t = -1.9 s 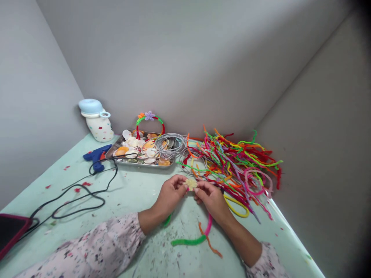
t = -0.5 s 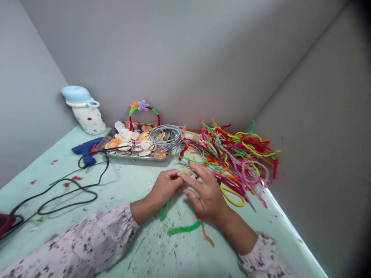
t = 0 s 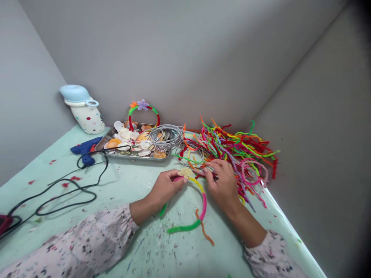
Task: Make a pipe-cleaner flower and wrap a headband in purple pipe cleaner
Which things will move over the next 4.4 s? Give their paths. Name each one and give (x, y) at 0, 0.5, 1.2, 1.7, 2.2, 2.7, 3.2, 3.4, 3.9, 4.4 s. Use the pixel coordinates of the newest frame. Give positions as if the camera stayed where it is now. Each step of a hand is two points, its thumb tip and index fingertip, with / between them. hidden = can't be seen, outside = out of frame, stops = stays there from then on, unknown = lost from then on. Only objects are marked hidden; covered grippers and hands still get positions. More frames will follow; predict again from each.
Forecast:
green, pink and yellow headband with pale flower: (197, 184) (198, 186) (199, 186) (197, 186) (197, 185) (195, 179) stops
scissors with yellow and red handles: (232, 193) (232, 193) (232, 193) (232, 193) (228, 192) (227, 195) (221, 183) (223, 185) (233, 181) (233, 178)
left hand: (188, 179)/(187, 180) (190, 181)/(189, 182) (190, 182)/(188, 185) (190, 182)/(185, 187) (190, 181)/(187, 186) (186, 174)/(183, 179) (183, 172)/(180, 177) stops
right hand: (208, 170)/(205, 164) (214, 168)/(209, 169) (226, 185)/(221, 181) (234, 171)/(235, 169) (230, 187)/(222, 181) (230, 194)/(221, 186) (225, 185)/(218, 176) (226, 190)/(219, 175) (233, 169)/(223, 169) (237, 175)/(231, 170)

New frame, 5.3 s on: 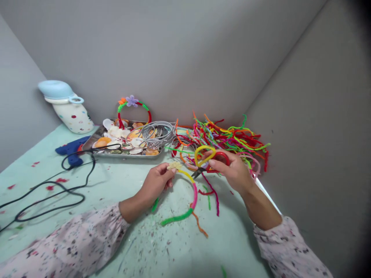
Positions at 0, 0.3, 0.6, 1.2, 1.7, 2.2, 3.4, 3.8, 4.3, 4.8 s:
scissors with yellow and red handles: (208, 161) (205, 162) (208, 155) (226, 151) (212, 176) (217, 175) (219, 169) (212, 173) (216, 177) (222, 169)
right hand: (209, 160)/(205, 156) (202, 164)/(199, 163) (202, 164)/(199, 165) (207, 158)/(205, 155) (190, 176)/(192, 169) (194, 172)/(197, 165) (194, 168)/(197, 162) (187, 173)/(189, 167) (190, 173)/(192, 167) (196, 168)/(201, 163)

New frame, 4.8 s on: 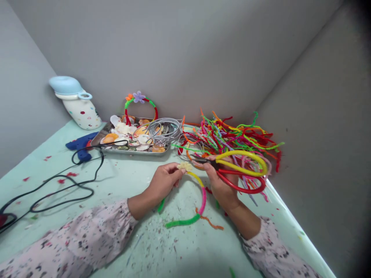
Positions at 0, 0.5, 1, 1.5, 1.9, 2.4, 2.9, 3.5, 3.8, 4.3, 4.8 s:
scissors with yellow and red handles: (233, 168) (228, 172) (229, 175) (233, 177) (231, 179) (231, 177) (225, 178) (224, 175) (224, 173) (229, 173) (224, 171)
right hand: (205, 166)/(209, 161) (204, 169)/(208, 163) (203, 171)/(208, 165) (205, 173)/(208, 167) (204, 173)/(207, 167) (203, 172)/(208, 167) (201, 174)/(204, 168) (200, 172)/(204, 165) stops

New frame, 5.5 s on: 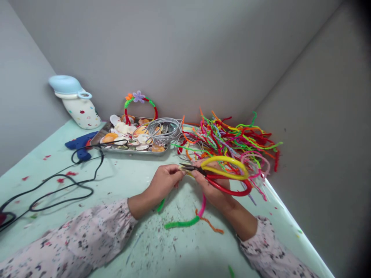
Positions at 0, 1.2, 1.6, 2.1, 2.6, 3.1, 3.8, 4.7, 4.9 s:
scissors with yellow and red handles: (219, 173) (218, 174) (223, 172) (230, 178) (227, 179) (236, 172) (230, 172) (236, 166) (226, 171)
left hand: (185, 172)/(182, 180) (186, 172)/(182, 179) (185, 171)/(182, 179) (183, 171)/(181, 177) (183, 171)/(184, 171) (185, 169)/(184, 174) stops
right hand: (196, 173)/(198, 166) (195, 173)/(196, 165) (200, 170)/(202, 164) (203, 173)/(205, 167) (202, 173)/(204, 168) (206, 169)/(212, 163) (202, 169)/(207, 163) (207, 166)/(210, 162) (204, 170)/(207, 163)

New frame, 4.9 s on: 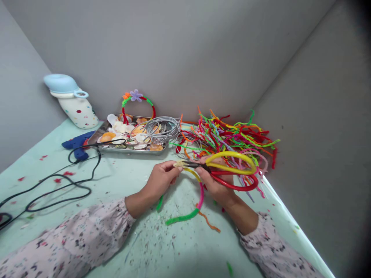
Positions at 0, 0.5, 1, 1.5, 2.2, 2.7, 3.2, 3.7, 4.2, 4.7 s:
scissors with yellow and red handles: (224, 168) (236, 166) (231, 169) (232, 169) (232, 164) (224, 169) (222, 167) (226, 183) (222, 180) (222, 180)
left hand: (183, 167)/(181, 174) (183, 167)/(180, 174) (183, 167)/(179, 175) (183, 167)/(180, 175) (184, 168)/(181, 175) (184, 168)/(184, 173) (181, 168)/(180, 160) (179, 165)/(177, 160) (181, 169)/(180, 168) (186, 170)/(184, 170)
right hand: (202, 167)/(205, 161) (208, 165)/(213, 160) (205, 167)/(210, 161) (204, 168)/(209, 162) (203, 164)/(208, 158) (198, 167)/(201, 161) (209, 161)/(209, 155) (230, 174)/(220, 169) (204, 161)/(200, 157) (186, 163)/(182, 165)

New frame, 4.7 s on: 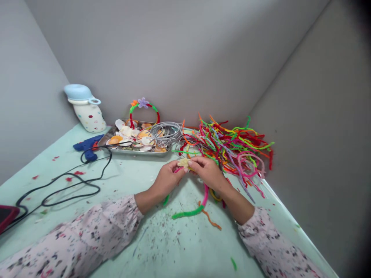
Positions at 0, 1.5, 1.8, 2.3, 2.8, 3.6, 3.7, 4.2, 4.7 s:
left hand: (189, 169)/(187, 170) (186, 167)/(183, 170) (186, 168)/(184, 170) (185, 169)/(184, 170) (187, 169)/(186, 171) (186, 162)/(185, 165) stops
right hand: (189, 162)/(185, 165) (190, 168)/(190, 167) (189, 167)/(190, 167) (189, 168)/(189, 168) (189, 168)/(190, 169) (189, 171)/(189, 173) (189, 171)/(189, 173) (195, 164)/(195, 167) (192, 164)/(188, 162)

